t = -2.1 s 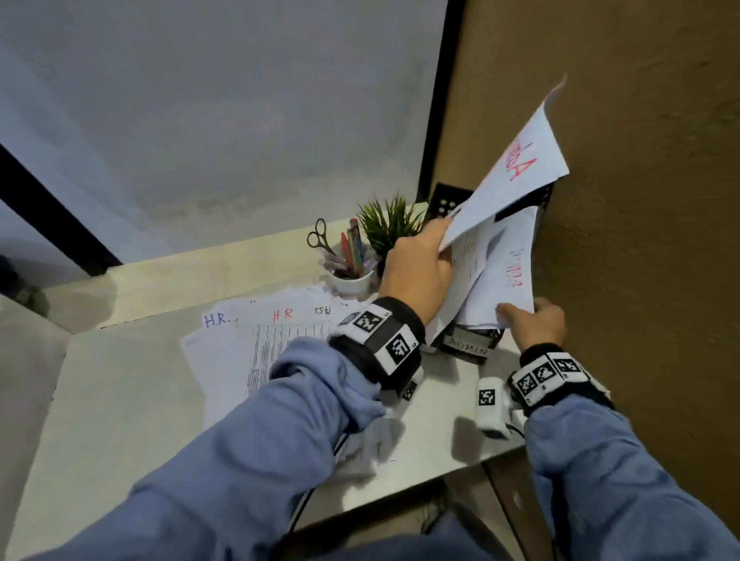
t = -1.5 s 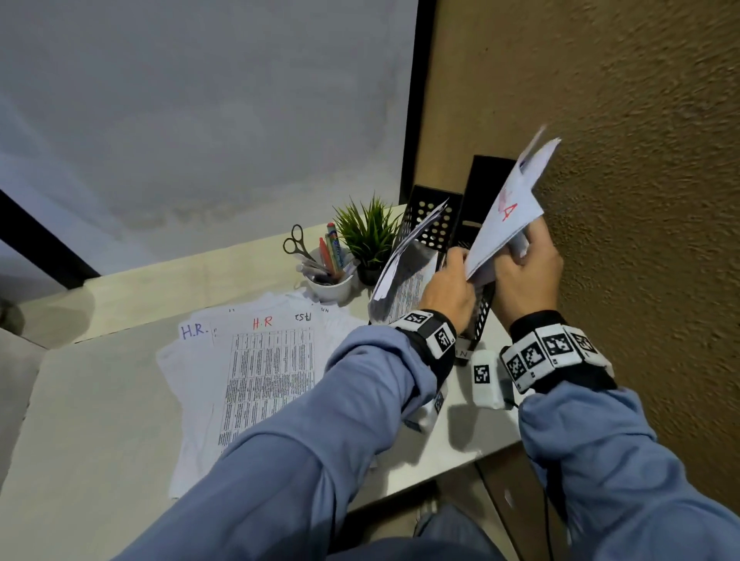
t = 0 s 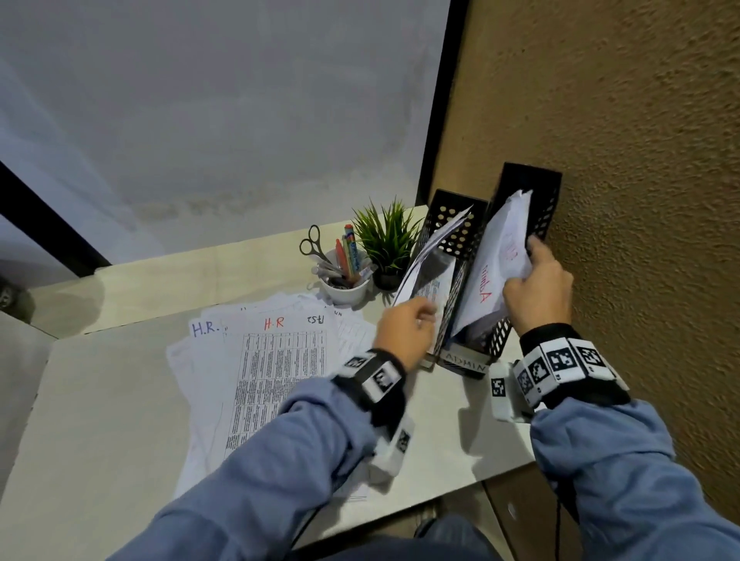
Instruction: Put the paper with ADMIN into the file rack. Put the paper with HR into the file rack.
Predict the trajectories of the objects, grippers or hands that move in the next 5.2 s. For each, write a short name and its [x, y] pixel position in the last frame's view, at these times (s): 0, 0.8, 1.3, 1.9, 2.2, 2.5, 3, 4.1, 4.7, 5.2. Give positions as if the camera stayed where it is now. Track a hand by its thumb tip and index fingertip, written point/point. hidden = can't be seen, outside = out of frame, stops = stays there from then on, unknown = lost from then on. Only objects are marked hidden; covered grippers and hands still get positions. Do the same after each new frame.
white papers marked ADMIN in red: [495, 268] [509, 281] stops
white papers marked HR in red: [275, 376] [272, 391] [276, 405] [265, 428] [271, 422] [272, 415] [295, 407] [274, 372] [264, 350] [268, 340]
left hand: [424, 324]/[435, 312] [246, 405]/[238, 396] [221, 422]/[242, 409] [223, 397]/[200, 396] [213, 400]/[231, 391] [219, 422]/[225, 410] [204, 394]/[170, 410] [223, 355]/[214, 370] [233, 341]/[212, 319] [248, 356]/[246, 358]
right hand: [524, 275]/[533, 234] [331, 389]/[343, 370] [338, 389]/[330, 376] [338, 398]/[332, 387] [342, 395]/[334, 382] [341, 392]/[332, 380] [354, 391]/[350, 371] [359, 386]/[348, 376] [314, 334]/[319, 326] [320, 365]/[315, 360]

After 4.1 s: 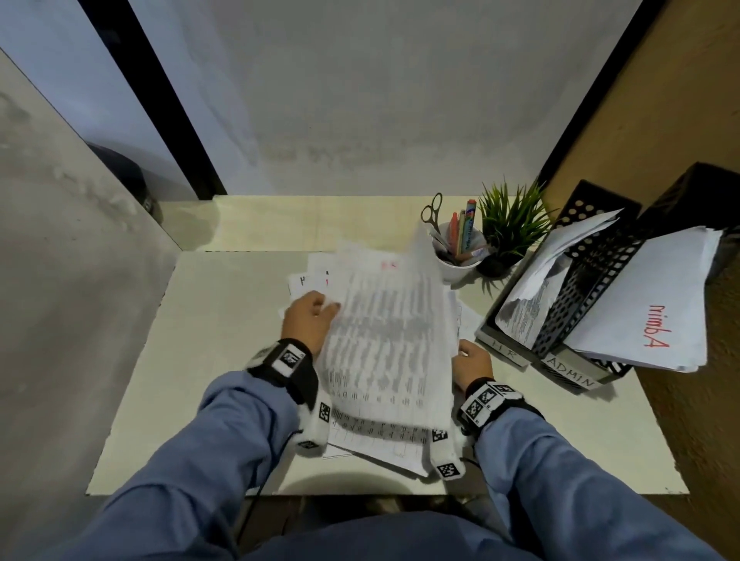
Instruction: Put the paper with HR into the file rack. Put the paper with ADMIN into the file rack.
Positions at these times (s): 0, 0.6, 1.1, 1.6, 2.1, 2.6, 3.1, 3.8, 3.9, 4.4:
white papers marked HR in red: [387, 330] [394, 306] [393, 298] [482, 237] [579, 228] [578, 255] [545, 275] stops
white papers marked ADMIN in black: [444, 298] [444, 298] [444, 298] [444, 298] [444, 298] [444, 298] [444, 298] [444, 298] [411, 364] [410, 352]
left hand: [333, 301]/[324, 312] [352, 290]/[337, 264] [360, 308]/[356, 308] [441, 217]/[432, 236] [539, 189]/[532, 194] [547, 279]/[540, 265] [438, 267]/[431, 268] [343, 370]/[335, 346] [341, 372]/[343, 369] [319, 343]/[317, 353]
right hand: [450, 365]/[441, 352] [431, 303]/[433, 296] [429, 334]/[424, 329] [524, 276]/[566, 280] [589, 276]/[585, 267] [552, 303]/[556, 285] [521, 289]/[530, 314] [457, 370]/[457, 362] [449, 363]/[465, 349] [460, 365]/[464, 367]

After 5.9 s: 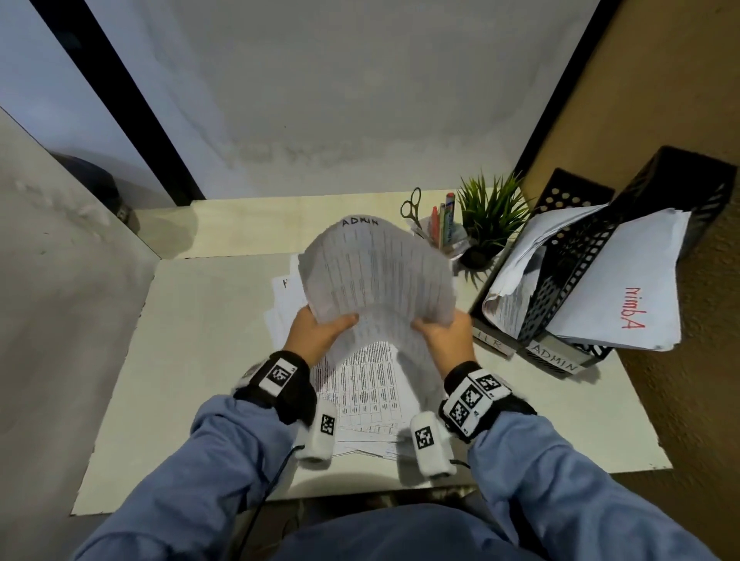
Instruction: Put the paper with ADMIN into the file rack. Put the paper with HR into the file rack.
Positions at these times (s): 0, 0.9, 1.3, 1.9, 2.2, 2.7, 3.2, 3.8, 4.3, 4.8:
white papers marked ADMIN in black: [376, 289] outside outside [694, 233] [685, 238] [647, 237] [639, 244] [645, 267] stops
white printed sheet marked H.R in red: [364, 387] [364, 387] [364, 387] [364, 387] [364, 387] [364, 387] [364, 387] [364, 387] [364, 387] [359, 358]
left hand: [355, 315]/[347, 300] [615, 282]/[653, 234] [633, 333]/[662, 275] [607, 317]/[603, 283] [590, 317]/[608, 299] [654, 285]/[616, 264] [617, 295]/[613, 269] [330, 329]/[314, 317] [319, 352]/[293, 336] [310, 349]/[318, 339]
right hand: [416, 323]/[415, 313] [615, 314]/[626, 313] unknown

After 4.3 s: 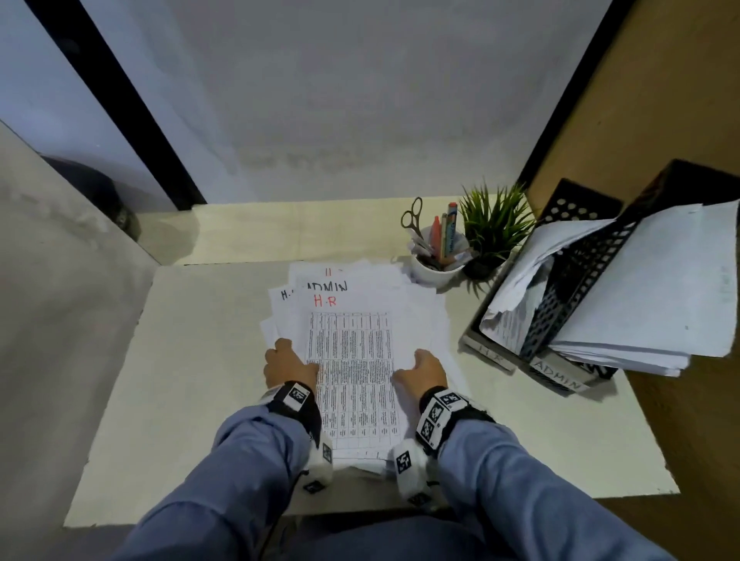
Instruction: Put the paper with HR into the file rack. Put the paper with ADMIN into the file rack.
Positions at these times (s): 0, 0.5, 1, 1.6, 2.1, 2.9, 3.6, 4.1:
white printed sheet marked H.R in red: [353, 372] [355, 374] [363, 389] [362, 330] [469, 240] [552, 276] [530, 268] [530, 268]
left hand: [316, 364]/[290, 347] [307, 362]/[315, 352] [302, 382]/[311, 376] [320, 314]/[323, 312] [435, 208]/[437, 201] [541, 272]/[540, 258] [392, 291]/[389, 289] [310, 361]/[289, 353]
right hand: [405, 376]/[408, 363] [403, 372]/[424, 345] [413, 370]/[412, 353] [439, 301]/[442, 292] [512, 292]/[523, 291] [572, 282]/[577, 244] [535, 262]/[546, 256] [410, 370]/[424, 363]

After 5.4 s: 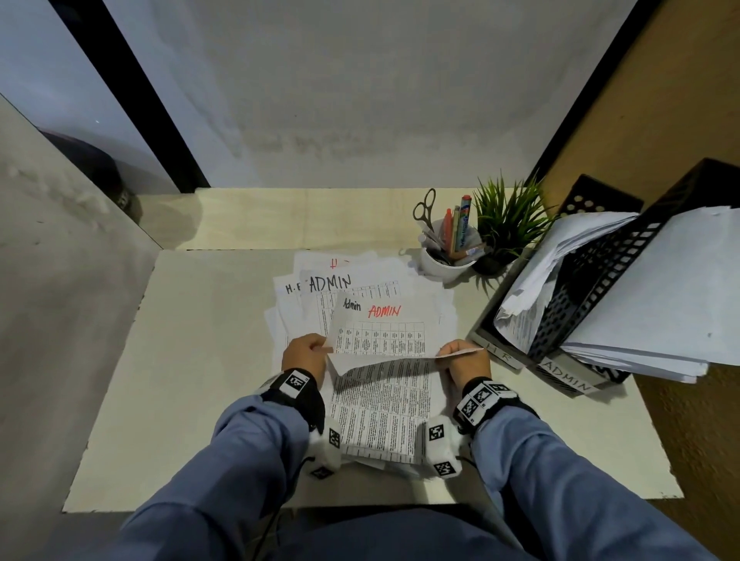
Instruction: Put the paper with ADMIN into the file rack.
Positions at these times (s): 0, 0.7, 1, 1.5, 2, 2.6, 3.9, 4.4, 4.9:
white papers marked ADMIN in red and black: [384, 376] [383, 388] [384, 389] [385, 388] [384, 384] [385, 364] [524, 264] outside [718, 275]
left hand: [322, 350]/[330, 345] [302, 350]/[302, 334] [324, 338]/[300, 331] [333, 346]/[309, 339] [311, 364]/[326, 358] [355, 314]/[346, 313] [456, 292]/[444, 316] [652, 288]/[688, 263] [626, 336]/[640, 315]
right hand: [444, 369]/[437, 357] [442, 360]/[432, 347] [442, 365]/[434, 350] [444, 365]/[433, 351] [441, 357]/[439, 346] [429, 344]/[433, 321] [595, 287]/[602, 271] unknown

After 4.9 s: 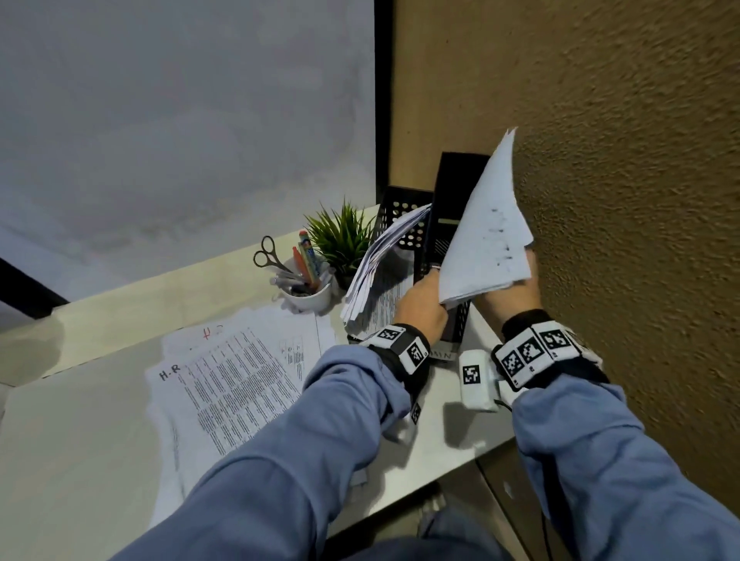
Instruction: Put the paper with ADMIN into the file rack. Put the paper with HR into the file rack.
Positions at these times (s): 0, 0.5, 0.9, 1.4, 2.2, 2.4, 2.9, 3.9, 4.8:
white papers marked ADMIN in red and black: [486, 231] [455, 248] [454, 252] [463, 259] stops
white papers marked H.R in black: [231, 391] [231, 391] [231, 391] [231, 391] [255, 394] [256, 392] [270, 400] [274, 406] [274, 426]
left hand: [436, 303]/[443, 282] [428, 293]/[425, 298] [412, 302]/[415, 302] [206, 409]/[192, 402] [192, 424]/[201, 414] [196, 425]/[196, 416] [181, 427]/[175, 419] [200, 443]/[216, 426] [176, 427]/[187, 409]
right hand: [476, 262]/[476, 248] [475, 276]/[492, 227] [471, 268]/[492, 226] [330, 319]/[310, 305] [292, 397]/[308, 364] [288, 383]/[306, 345] [312, 373]/[303, 369] [308, 376]/[309, 358] [309, 390]/[301, 376]

